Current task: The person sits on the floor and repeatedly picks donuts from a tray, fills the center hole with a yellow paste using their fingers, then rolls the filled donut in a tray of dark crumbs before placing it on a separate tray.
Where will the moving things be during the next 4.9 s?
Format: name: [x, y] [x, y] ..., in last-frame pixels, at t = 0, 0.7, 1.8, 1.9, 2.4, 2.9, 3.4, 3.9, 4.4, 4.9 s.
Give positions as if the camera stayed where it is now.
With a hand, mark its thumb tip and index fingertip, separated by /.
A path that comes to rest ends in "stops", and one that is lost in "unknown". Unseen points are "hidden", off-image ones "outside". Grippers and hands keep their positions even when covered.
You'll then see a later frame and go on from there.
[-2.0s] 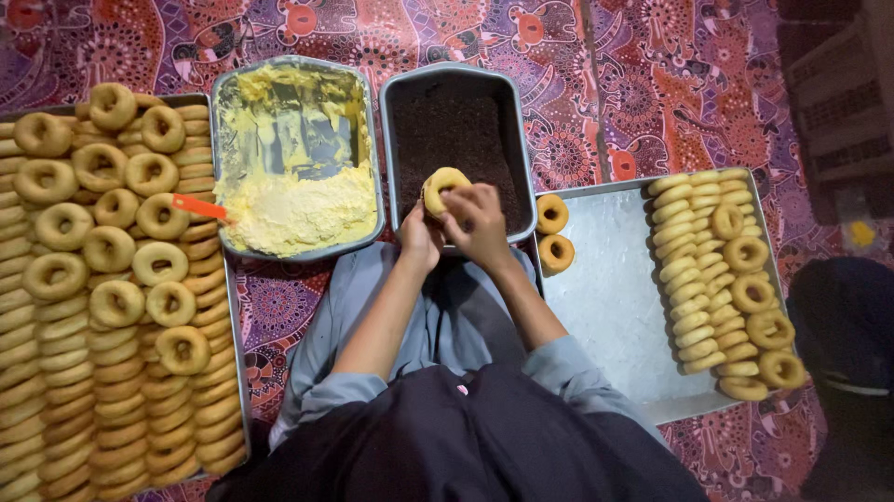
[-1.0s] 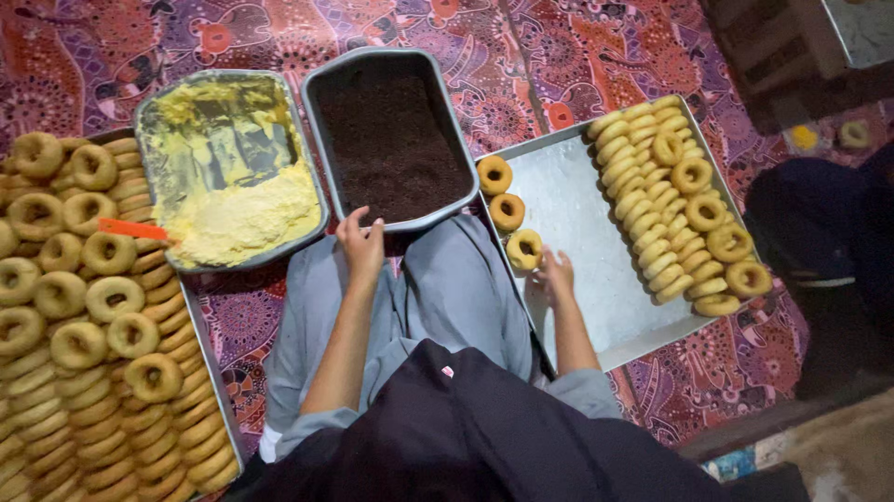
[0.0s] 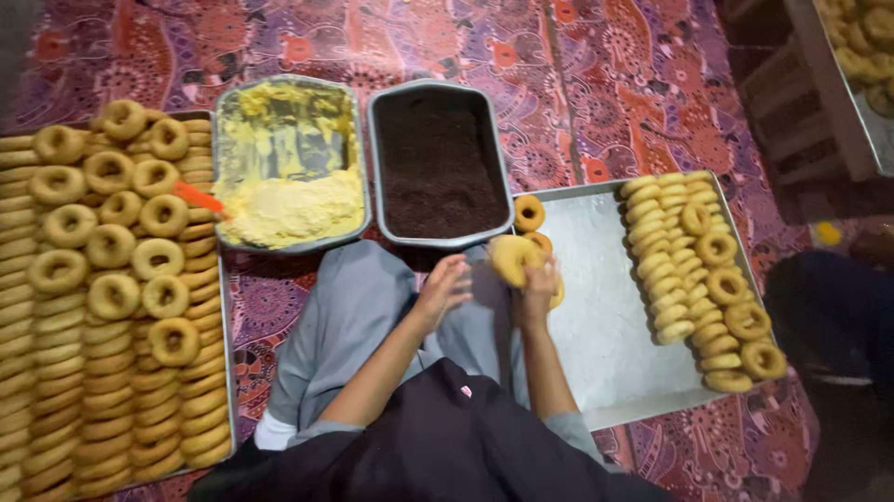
golden ring donut: [514, 259] [294, 281] [283, 196] [275, 224] [262, 245] [261, 268] [287, 258] [451, 200] [462, 201] [465, 199]
golden ring donut: [503, 255] [274, 280] [278, 274] [276, 279] [279, 275] [261, 286] [273, 272] [392, 204] [414, 188] [452, 205]
left hand: [453, 263]/[459, 256] [262, 289]/[288, 268] [264, 286]/[283, 265] [256, 285]/[278, 264] [262, 280]/[282, 263] [248, 285]/[265, 262] [262, 274]/[277, 252] [385, 209]/[393, 203] [405, 190]/[414, 188] [433, 198]/[442, 194]
right hand: [524, 271]/[525, 260] [306, 293]/[298, 274] [291, 220]/[278, 202] [287, 243]/[275, 226] [279, 260]/[269, 243] [282, 276]/[275, 267] [313, 266]/[292, 255] [447, 205]/[447, 193] [475, 197]/[471, 181] [478, 201]/[479, 189]

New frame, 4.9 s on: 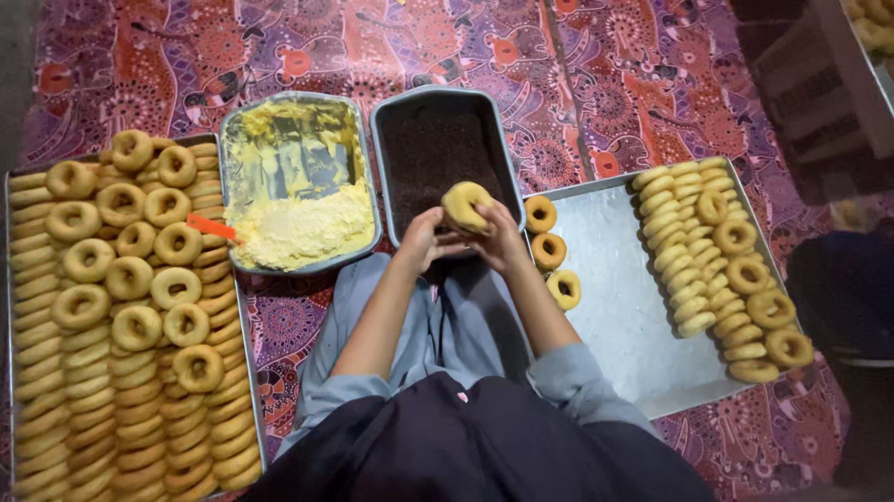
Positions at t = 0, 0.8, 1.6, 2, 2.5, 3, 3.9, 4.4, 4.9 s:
golden ring donut: [469, 206] [567, 314] stops
golden ring donut: [696, 323] [696, 323] [541, 257] [407, 251] [274, 291] [262, 273] [291, 236] [438, 209] [450, 185]
golden ring donut: [691, 310] [691, 310] [531, 268] [377, 277] [298, 310] [293, 299] [294, 291] [393, 234] [423, 200]
left hand: [437, 209]/[445, 204] [431, 230]/[415, 209] [473, 260]/[468, 245] [361, 263]/[360, 259] [261, 303]/[284, 288] [253, 305]/[273, 286] [258, 299]/[275, 277] [376, 231]/[387, 225] [404, 196]/[419, 192]
right hand: [483, 210]/[484, 197] [630, 299]/[627, 313] [568, 262]/[568, 245] [420, 267]/[414, 242] [297, 313]/[276, 304] [283, 284]/[269, 277] [301, 266]/[301, 257] [433, 217]/[435, 206] [463, 197]/[460, 186]

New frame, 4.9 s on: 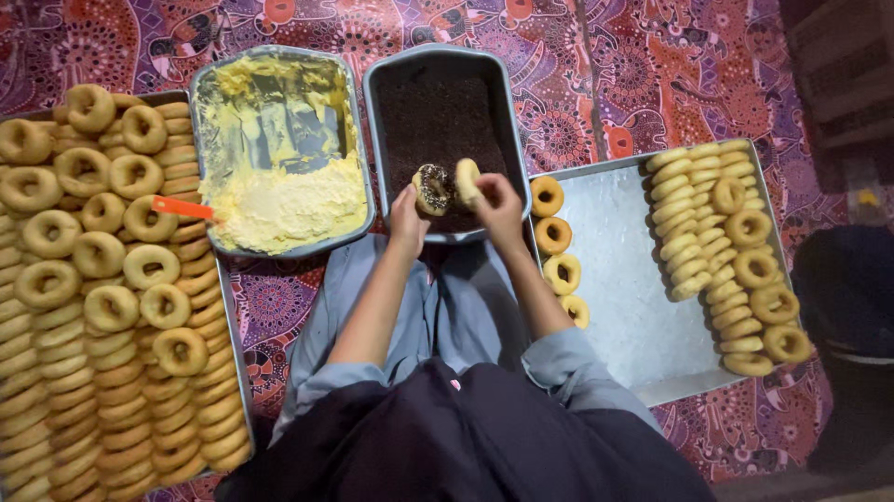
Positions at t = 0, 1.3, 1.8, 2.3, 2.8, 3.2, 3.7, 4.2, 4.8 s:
golden ring donut: [468, 184] [586, 358] stops
golden ring donut: [690, 286] [690, 286] [692, 271] [546, 253] [334, 292] [268, 254] [262, 283] [266, 283] [317, 233]
golden ring donut: [686, 273] [686, 273] [686, 273] [526, 261] [328, 299] [288, 286] [279, 292] [281, 282] [291, 283]
left hand: [413, 185]/[428, 180] [425, 223]/[418, 210] [384, 231]/[379, 219] [475, 259]/[491, 255] [303, 298]/[326, 281] [253, 301]/[277, 277] [247, 292]/[268, 266] [264, 287]/[279, 265] [264, 293]/[279, 270]
right hand: [480, 196]/[478, 183] [589, 348]/[594, 334] [665, 270]/[704, 260] [578, 270]/[569, 251] [340, 324]/[334, 308] [279, 274]/[273, 268] [282, 286]/[273, 273] [291, 291]/[278, 279] [321, 255]/[310, 242]

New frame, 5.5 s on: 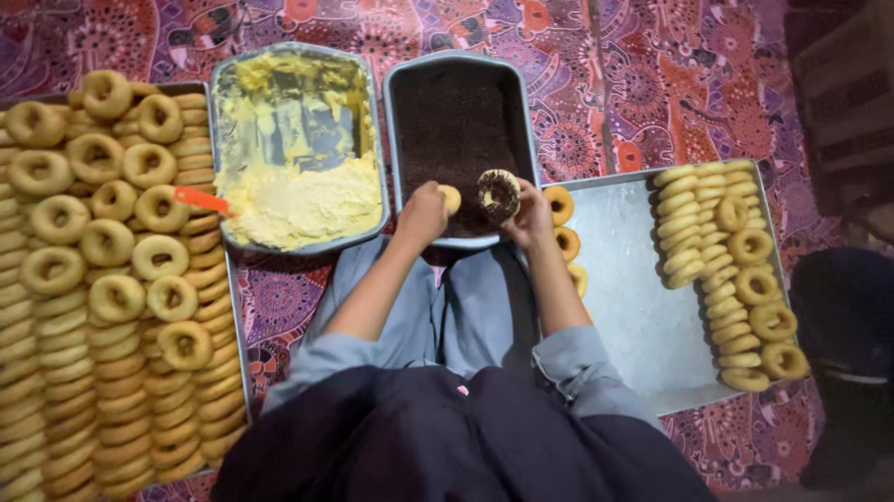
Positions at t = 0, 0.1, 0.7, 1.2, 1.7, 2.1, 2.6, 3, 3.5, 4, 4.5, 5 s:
golden ring donut: [497, 192] [487, 189] [517, 207] [632, 393] [607, 396] [607, 396] [607, 396] hidden hidden hidden hidden hidden
golden ring donut: [446, 199] [440, 187] [497, 207] hidden hidden hidden hidden hidden hidden hidden hidden hidden
golden ring donut: [684, 275] [684, 275] [684, 275] [684, 275] [684, 275] [696, 270] [467, 217] [325, 198] [318, 210] [297, 257] [387, 201] [486, 190]
golden ring donut: [682, 261] [682, 261] [682, 261] [682, 261] [682, 261] [682, 261] [424, 242] [311, 266] [312, 264] [317, 266] [365, 232] [440, 193]
left hand: [444, 194]/[440, 191] [429, 184]/[439, 183] [450, 194]/[441, 184] [433, 218]/[417, 198] [425, 217]/[409, 198] [421, 217]/[407, 198] [406, 237]/[433, 230] [266, 277]/[291, 256] [265, 280]/[284, 257] [277, 270]/[293, 247] [336, 239]/[351, 222] [440, 192]/[441, 195]
right hand: [516, 196]/[507, 179] [501, 195]/[498, 178] [535, 209]/[529, 195] [635, 377]/[625, 363] [655, 309]/[675, 292] [699, 259]/[722, 270] [466, 228]/[473, 210] [318, 215]/[309, 203] [311, 239]/[300, 224] [314, 253]/[301, 239] [397, 224]/[397, 209] [496, 194]/[490, 175]

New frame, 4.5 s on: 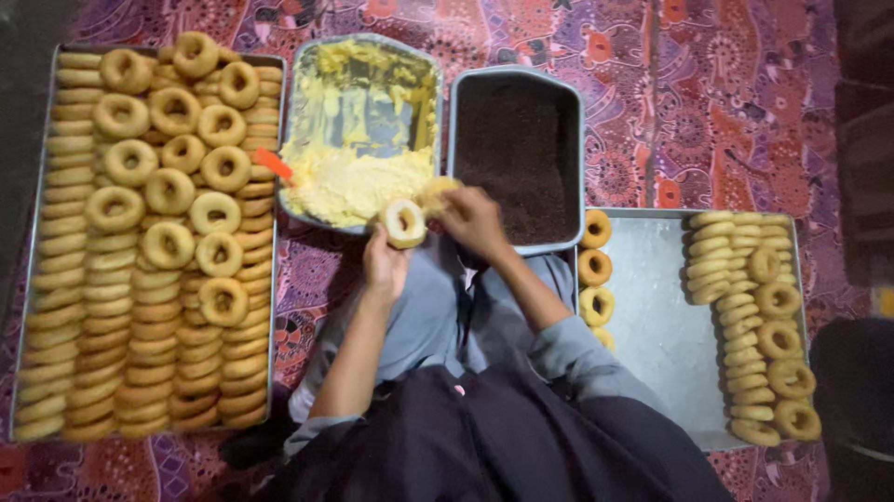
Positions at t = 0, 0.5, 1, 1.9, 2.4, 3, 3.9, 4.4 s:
golden ring donut: [439, 195] [534, 201] [566, 195] [623, 233] stops
golden ring donut: [402, 223] [477, 200] [530, 210] hidden hidden hidden hidden hidden
golden ring donut: [711, 291] [711, 291] [711, 291] [716, 286] [622, 231] [424, 237] [336, 205] [379, 184]
golden ring donut: hidden hidden hidden hidden hidden [389, 248] [338, 245] [341, 244]
left hand: [383, 223]/[399, 209] [488, 196]/[487, 200] [510, 195]/[505, 185] [497, 197]/[483, 171] [536, 228]/[530, 206] [392, 247]/[393, 235] [308, 244]/[327, 233] [314, 244]/[331, 229]
right hand: [446, 219]/[448, 205] [543, 207]/[540, 189] [582, 198]/[577, 191] [711, 267]/[740, 275] [635, 253]/[647, 236] [437, 242]/[430, 223] [352, 234]/[338, 219] [366, 215]/[358, 200]

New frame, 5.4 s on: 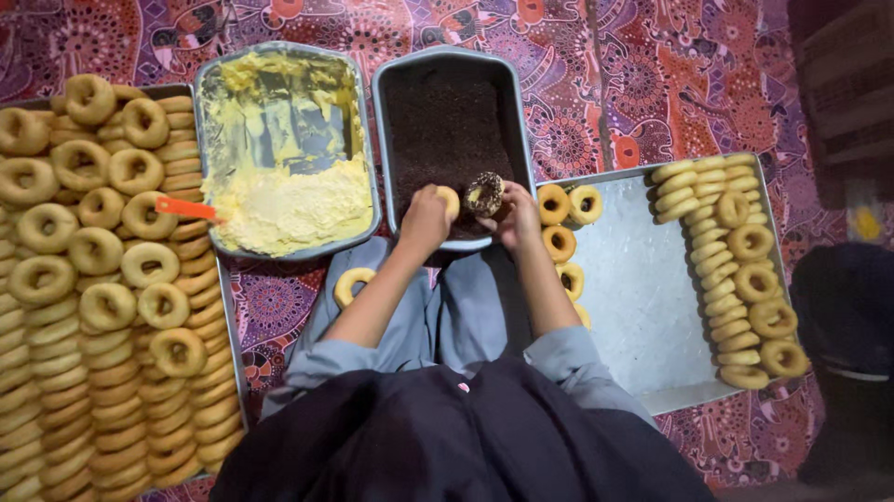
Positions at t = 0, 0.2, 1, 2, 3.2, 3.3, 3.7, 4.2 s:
golden ring donut: [483, 194] [480, 182] [599, 248] [581, 242] stops
golden ring donut: [355, 287] [355, 287] [359, 291] [372, 266] [282, 278] [280, 276] [287, 267] [285, 277]
golden ring donut: [677, 211] [677, 211] [677, 211] [545, 179] [294, 208] [277, 238] [293, 222] [265, 256]
left hand: [447, 207]/[441, 200] [431, 189]/[444, 189] [368, 290]/[338, 270] [334, 257]/[368, 246] [244, 285]/[266, 258] [244, 285]/[266, 258] [252, 281]/[273, 255] [257, 283]/[274, 256]
right hand: [500, 198]/[495, 186] [484, 197]/[485, 183] [603, 245]/[613, 242] [543, 198]/[558, 178] [302, 230]/[290, 216] [296, 242]/[286, 232] [300, 243]/[290, 225] [296, 271]/[278, 258]

